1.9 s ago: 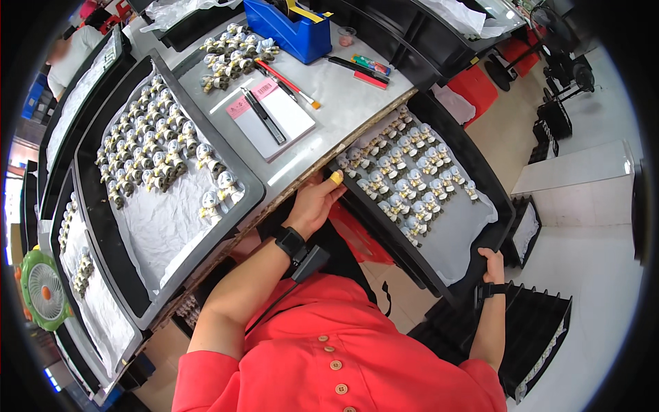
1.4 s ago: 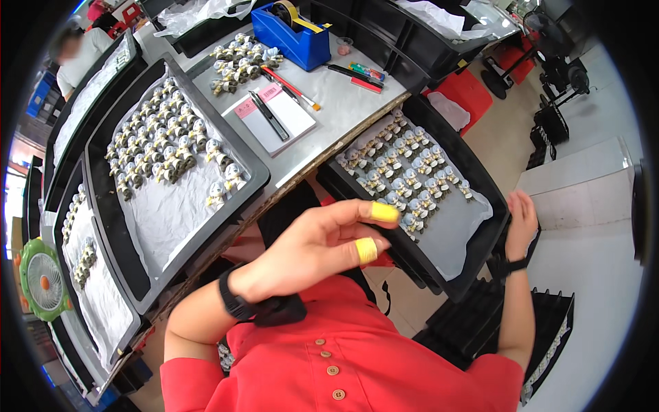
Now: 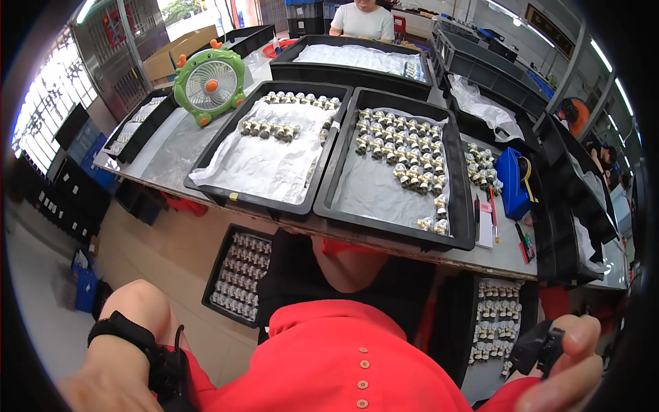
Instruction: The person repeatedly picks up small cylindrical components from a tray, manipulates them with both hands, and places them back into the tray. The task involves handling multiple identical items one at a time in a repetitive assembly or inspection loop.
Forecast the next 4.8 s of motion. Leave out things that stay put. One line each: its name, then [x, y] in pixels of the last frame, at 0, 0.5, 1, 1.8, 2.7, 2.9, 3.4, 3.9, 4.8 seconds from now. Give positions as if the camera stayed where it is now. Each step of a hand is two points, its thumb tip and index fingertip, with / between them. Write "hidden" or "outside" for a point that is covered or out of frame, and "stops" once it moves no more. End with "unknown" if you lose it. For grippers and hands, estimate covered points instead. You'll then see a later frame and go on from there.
small white-haired figurine: [402, 174] [402, 174] [402, 174] [398, 175] [377, 143] [376, 148] stops

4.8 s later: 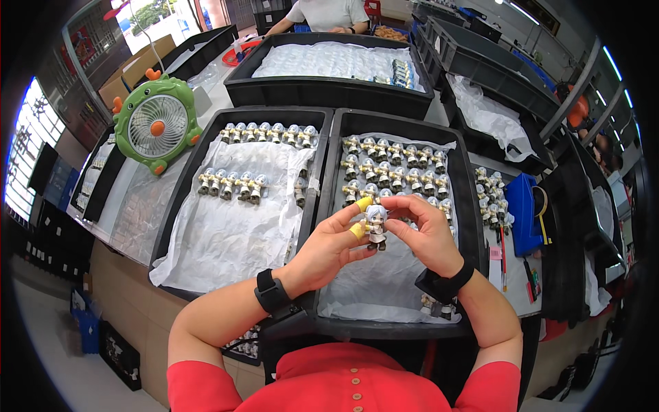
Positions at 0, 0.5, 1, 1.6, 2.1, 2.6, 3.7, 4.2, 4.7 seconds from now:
small white-haired figurine: [376, 227] [377, 225] [371, 221] [366, 232] [369, 229] [369, 230] [365, 228] [363, 228] [280, 176]
left hand: [363, 223]/[373, 203] [361, 222]/[372, 204] [366, 223]/[366, 200] [356, 209]/[376, 227] [356, 211]/[380, 217] [358, 211]/[383, 217] [356, 210]/[380, 215] [364, 214]/[378, 207] [289, 173]/[276, 163]
right hand: [390, 224]/[384, 203] [389, 221]/[380, 201] [384, 230]/[382, 202] [379, 237]/[379, 212] [379, 234]/[379, 208] [384, 229]/[377, 207] [384, 225]/[376, 206] [383, 228]/[380, 201] [393, 218]/[388, 199]

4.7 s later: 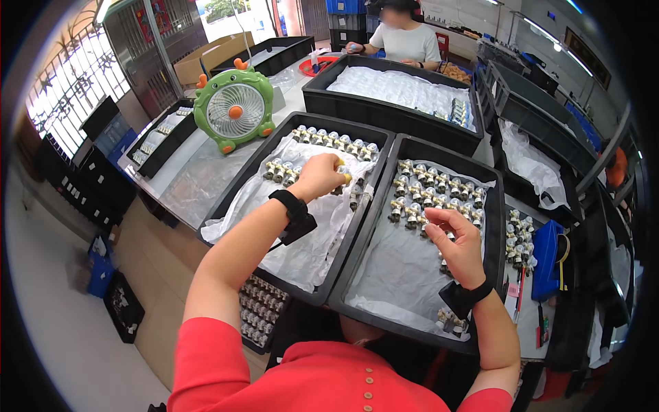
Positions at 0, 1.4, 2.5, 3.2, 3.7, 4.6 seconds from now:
small white-haired figurine: hidden [445, 250] [416, 237] [415, 240] stops
left hand: [349, 178]/[339, 167] [386, 218]/[397, 207] [413, 234]/[421, 227] [406, 225]/[418, 225] [404, 223]/[417, 224] [401, 220]/[415, 218]
right hand: [429, 229]/[428, 214] [443, 258]/[449, 241] [411, 251]/[424, 224] [424, 239]/[422, 220] [424, 235]/[421, 220] [418, 242]/[419, 218]

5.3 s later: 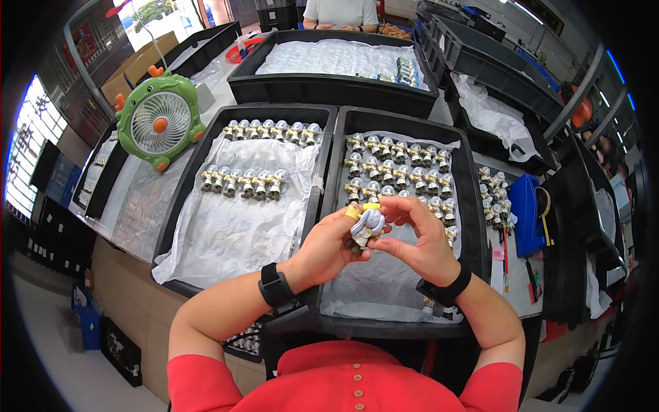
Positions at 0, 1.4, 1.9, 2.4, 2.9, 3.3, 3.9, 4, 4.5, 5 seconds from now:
left hand: [356, 206]/[379, 209] [360, 206]/[386, 211] [356, 202]/[382, 207] [356, 201]/[382, 204] [383, 232]/[379, 213] [357, 208]/[381, 200] [356, 214]/[376, 199] [357, 216]/[377, 200] [358, 213]/[380, 198] [359, 210]/[381, 197]
right hand: [380, 243]/[383, 207] [391, 224]/[384, 207] [372, 262]/[376, 199] [374, 259]/[377, 200] [375, 257]/[371, 210] [376, 255]/[386, 197] [387, 232]/[390, 208] [389, 230]/[390, 209] [393, 224]/[392, 209] [397, 222]/[394, 207]

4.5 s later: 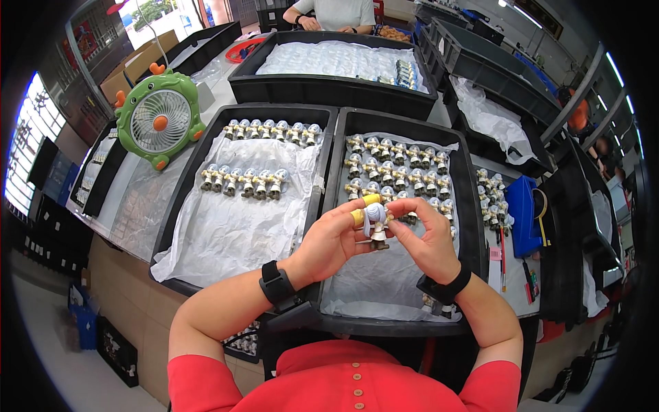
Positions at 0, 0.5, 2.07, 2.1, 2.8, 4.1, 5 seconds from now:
small white-haired figurine: [376, 226] [374, 224] [388, 220] [388, 220] [381, 224] [298, 176] [292, 185]
left hand: [359, 213]/[380, 198] [360, 210]/[381, 197] [378, 235]/[378, 201] [378, 235]/[378, 201] [372, 234]/[372, 207] [300, 181]/[296, 169] [298, 179]/[295, 166]
right hand: [394, 224]/[393, 209] [397, 221]/[395, 207] [399, 219]/[387, 194] [399, 219]/[387, 194] [395, 221]/[381, 199] [404, 203]/[394, 181] [427, 246]/[429, 225]

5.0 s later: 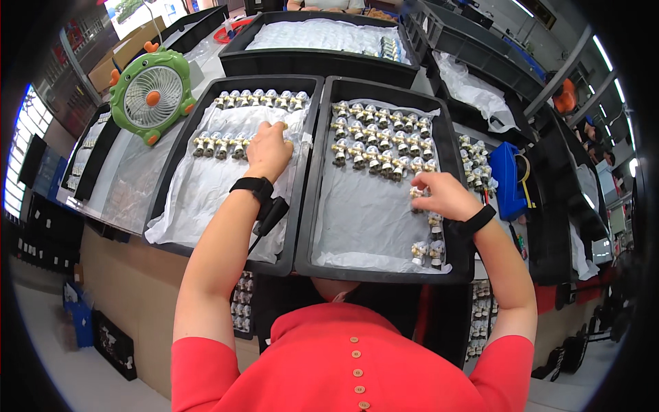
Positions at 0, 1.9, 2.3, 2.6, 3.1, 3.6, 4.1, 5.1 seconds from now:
small white-haired figurine: [418, 198] [368, 178] [368, 178] [368, 178] [363, 178] [364, 178] [367, 178] [366, 169]
left hand: [287, 141]/[285, 129] [360, 179]/[362, 166] [358, 184]/[361, 166] [359, 184]/[360, 166] [358, 184]/[357, 165] [356, 185]/[357, 164] [356, 184]/[358, 163] [356, 175]/[357, 158]
right hand: [413, 201]/[415, 182] [379, 177]/[373, 157] [380, 177]/[372, 157] [379, 176]/[371, 156] [376, 176]/[369, 158] [376, 176]/[369, 158] [378, 176]/[370, 155] [376, 180]/[378, 158]

